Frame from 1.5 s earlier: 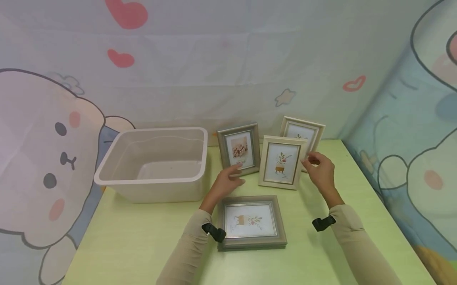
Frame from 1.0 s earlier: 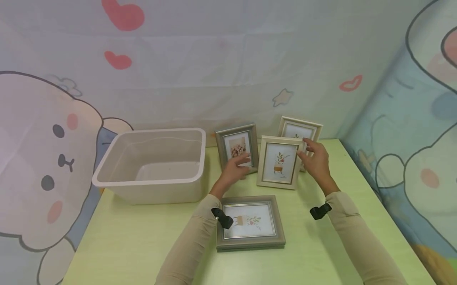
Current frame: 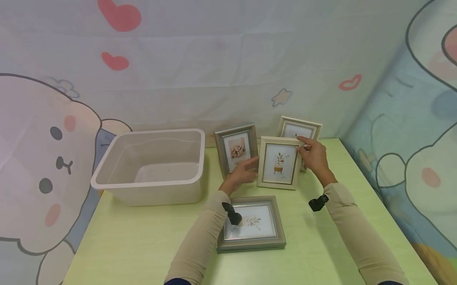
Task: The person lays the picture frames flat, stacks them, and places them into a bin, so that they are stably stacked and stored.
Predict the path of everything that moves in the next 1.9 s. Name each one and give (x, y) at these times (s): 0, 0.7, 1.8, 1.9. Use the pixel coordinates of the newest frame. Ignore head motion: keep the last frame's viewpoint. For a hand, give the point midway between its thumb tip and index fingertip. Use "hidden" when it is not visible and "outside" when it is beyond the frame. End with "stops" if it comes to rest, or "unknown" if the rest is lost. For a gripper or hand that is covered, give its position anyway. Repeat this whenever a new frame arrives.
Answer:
right hand: (292, 142) (293, 144) (302, 141) (302, 141)

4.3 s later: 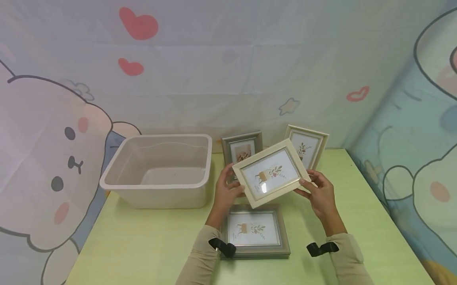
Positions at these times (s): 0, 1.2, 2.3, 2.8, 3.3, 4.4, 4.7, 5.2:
cream picture frame with plant print: (271, 173) (268, 187) (269, 190) (268, 196) (264, 204) (263, 199) stops
left hand: (237, 174) (234, 176) (234, 178) (233, 182) (230, 188) (227, 183) stops
right hand: (295, 173) (291, 173) (292, 176) (292, 184) (287, 191) (288, 186) stops

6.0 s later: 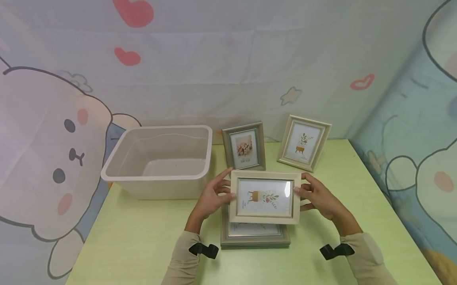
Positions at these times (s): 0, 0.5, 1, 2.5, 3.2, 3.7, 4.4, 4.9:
cream picture frame with plant print: (265, 197) (265, 192) (266, 187) (269, 190) (271, 188) (269, 188) (267, 194) (264, 198)
right hand: (288, 181) (290, 180) (293, 183) (294, 187) (297, 185) (295, 181) (293, 181) (291, 183)

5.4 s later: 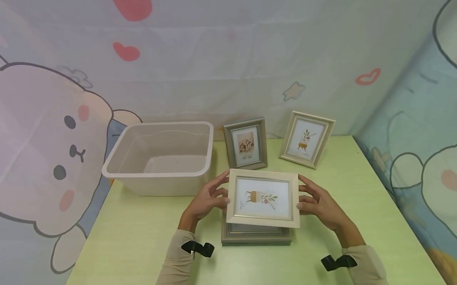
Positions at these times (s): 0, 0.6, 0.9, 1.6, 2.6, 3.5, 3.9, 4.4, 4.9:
cream picture frame with plant print: (263, 198) (261, 201) (259, 204) (257, 210) (255, 213) stops
left hand: (228, 183) (226, 189) (225, 192) (225, 197) (225, 202) (224, 202) (225, 191) (232, 170) (233, 160)
right hand: (292, 187) (287, 189) (284, 190) (279, 194) (279, 199) (278, 199) (279, 185) (272, 157) (267, 139)

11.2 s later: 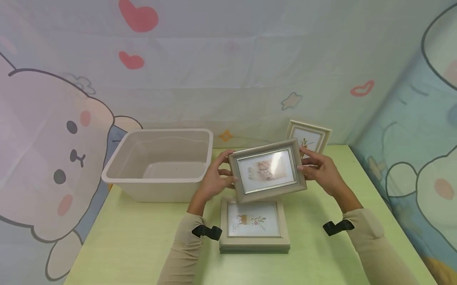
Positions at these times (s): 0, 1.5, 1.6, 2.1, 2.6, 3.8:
grey picture frame with pink flower print: (267, 170) (265, 179) (265, 180) (265, 183) (267, 182) (271, 188)
right hand: (293, 157) (289, 167) (289, 168) (288, 168) (291, 170) (295, 183)

